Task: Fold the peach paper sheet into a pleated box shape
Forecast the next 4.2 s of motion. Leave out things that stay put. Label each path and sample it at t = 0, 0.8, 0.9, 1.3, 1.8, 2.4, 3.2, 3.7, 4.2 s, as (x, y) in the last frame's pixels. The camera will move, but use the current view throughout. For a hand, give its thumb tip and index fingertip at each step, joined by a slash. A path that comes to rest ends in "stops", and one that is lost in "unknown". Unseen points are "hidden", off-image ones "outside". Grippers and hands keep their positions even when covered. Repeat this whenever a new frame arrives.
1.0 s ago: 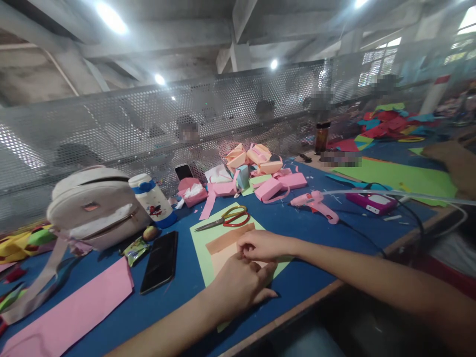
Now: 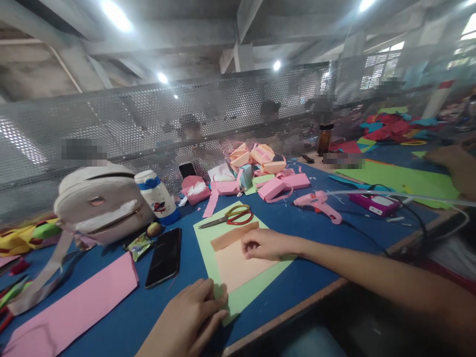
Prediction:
peach paper sheet: (239, 258) (234, 233) (228, 230) (220, 224) (222, 234) (230, 214) (219, 236) (216, 202) (215, 206)
left hand: (225, 311)/(226, 323) (213, 224)/(213, 218) (205, 221)/(204, 216) (191, 219)/(192, 216) (189, 216)/(189, 214) (205, 223)/(203, 212) (212, 234)/(214, 229) (193, 216)/(194, 214) (192, 214)/(195, 215)
right hand: (246, 258)/(247, 258) (248, 229)/(246, 228) (246, 232)/(245, 231) (247, 235)/(245, 232) (245, 244)/(251, 240) (245, 224)/(250, 222) (244, 232)/(246, 229) (255, 205)/(256, 201) (257, 200)/(258, 200)

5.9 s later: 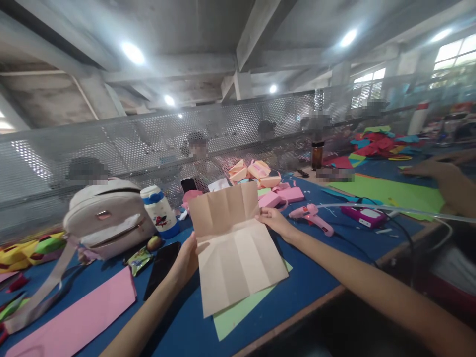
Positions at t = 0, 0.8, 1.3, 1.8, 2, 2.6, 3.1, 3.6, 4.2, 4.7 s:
peach paper sheet: (235, 245) (243, 255) (239, 263) (242, 290) (242, 290) (242, 291) (237, 287) (230, 260) (231, 258) (237, 268)
right hand: (253, 216)/(253, 216) (250, 226)/(249, 225) (252, 218)/(254, 219) (245, 274)/(241, 269) (246, 272)/(238, 265) (248, 267)/(238, 266) (255, 248)/(247, 249) (253, 232)/(255, 205) (245, 224)/(241, 218) (245, 220)/(243, 217)

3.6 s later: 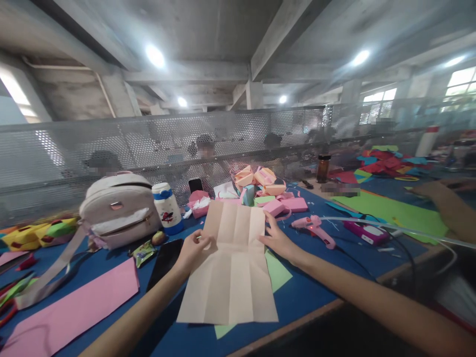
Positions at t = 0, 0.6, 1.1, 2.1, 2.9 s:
peach paper sheet: (231, 262) (233, 260) (238, 270) (235, 278) (234, 279)
left hand: (211, 233)/(211, 233) (211, 235)/(212, 234) (222, 241)/(217, 245) (216, 247)/(214, 238) (215, 248)/(213, 239)
right hand: (257, 237)/(260, 210) (250, 228)/(246, 222) (250, 224)/(248, 221) (251, 235)/(246, 213) (260, 225)/(259, 205)

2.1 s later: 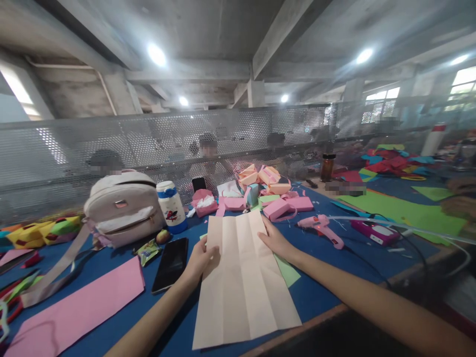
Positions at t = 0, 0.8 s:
right hand: (258, 234)/(252, 211) (268, 223)/(266, 204)

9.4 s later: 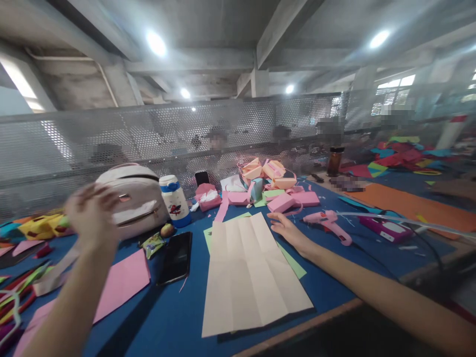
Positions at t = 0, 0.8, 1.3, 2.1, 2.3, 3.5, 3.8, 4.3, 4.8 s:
peach paper sheet: (250, 272) (256, 258) (256, 263) (261, 274) (261, 273) (274, 280) (281, 270) (258, 249) (260, 249)
right hand: (271, 227)/(268, 216) (269, 225)/(266, 219) (267, 224)/(266, 222) (266, 228)/(262, 224) (265, 229)/(260, 225) (263, 228)/(257, 227) (258, 225)/(250, 217) (277, 271)/(269, 264) (275, 248)/(265, 257)

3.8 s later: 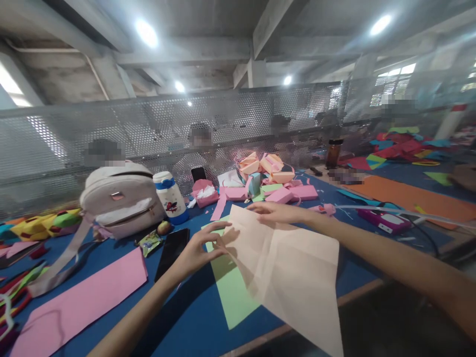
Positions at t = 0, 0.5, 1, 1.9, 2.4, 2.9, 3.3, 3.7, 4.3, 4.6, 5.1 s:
peach paper sheet: (279, 266) (255, 245) (257, 245) (249, 245) (240, 240) (240, 243) (248, 264) (241, 262) (231, 274) stops
left hand: (230, 249)/(224, 251) (228, 237)/(226, 223) (221, 247)/(211, 209) (238, 224)/(235, 225) (243, 212)/(242, 214) (252, 202)/(250, 206) (252, 194)/(248, 172) (243, 192)/(250, 187) (232, 197)/(242, 202) (224, 194)/(231, 201) (227, 200)/(235, 204)
right hand: (255, 221)/(247, 213) (275, 267)/(266, 260) (272, 244)/(262, 253) (255, 253)/(252, 258) (253, 248)/(252, 252) (244, 238)/(242, 243) (243, 224)/(239, 230) (244, 222)/(241, 227) (239, 222)/(239, 225) (242, 219)/(240, 223) (244, 201)/(246, 205)

